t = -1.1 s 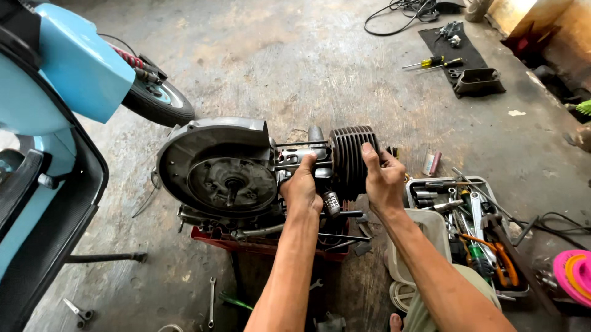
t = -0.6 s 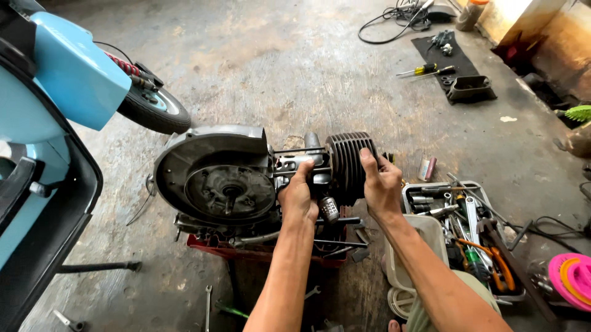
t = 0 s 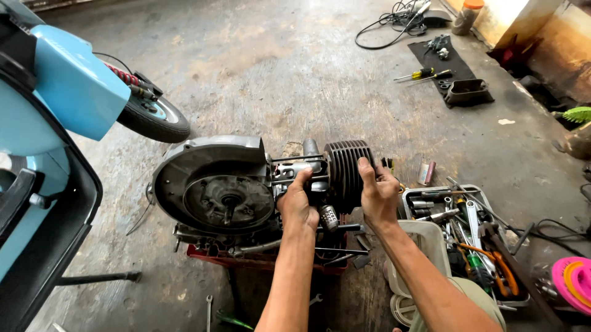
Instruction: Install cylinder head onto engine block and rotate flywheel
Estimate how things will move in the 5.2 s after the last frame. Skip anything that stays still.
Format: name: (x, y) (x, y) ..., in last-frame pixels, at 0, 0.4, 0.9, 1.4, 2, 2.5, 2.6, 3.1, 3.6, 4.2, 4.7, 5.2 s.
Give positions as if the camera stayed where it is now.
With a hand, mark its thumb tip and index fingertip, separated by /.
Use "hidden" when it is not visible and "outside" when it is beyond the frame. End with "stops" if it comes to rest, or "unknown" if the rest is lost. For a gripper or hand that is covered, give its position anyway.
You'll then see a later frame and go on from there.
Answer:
left hand: (313, 166)/(307, 174) (313, 164)/(306, 172) (312, 165)/(308, 173) (313, 166)/(312, 177) (312, 164)/(309, 173) (308, 164)/(307, 176) (303, 160)/(304, 174) (276, 177)/(289, 182) (288, 196)/(286, 156) (291, 178)/(302, 154) (321, 160)/(307, 161) (306, 164)/(303, 166)

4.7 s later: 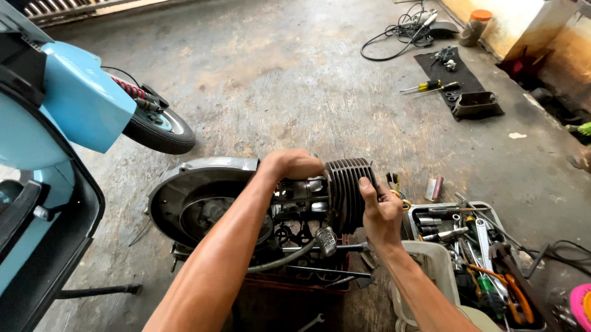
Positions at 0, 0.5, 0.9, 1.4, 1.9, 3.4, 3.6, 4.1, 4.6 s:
left hand: (325, 179)/(311, 179) (308, 184)/(306, 185) (311, 173)/(303, 179) (310, 228)/(308, 182) (308, 223)/(314, 171) (302, 201)/(305, 184) (301, 203)/(311, 186) (293, 206)/(300, 210) (290, 190)/(296, 190)
right hand: (365, 183)/(361, 198) (364, 185)/(360, 198) (366, 185)/(361, 197) (365, 186)/(360, 198) (365, 188)/(360, 201) (364, 184)/(361, 197) (365, 185)/(361, 202) (364, 183)/(372, 209) (366, 187)/(360, 197)

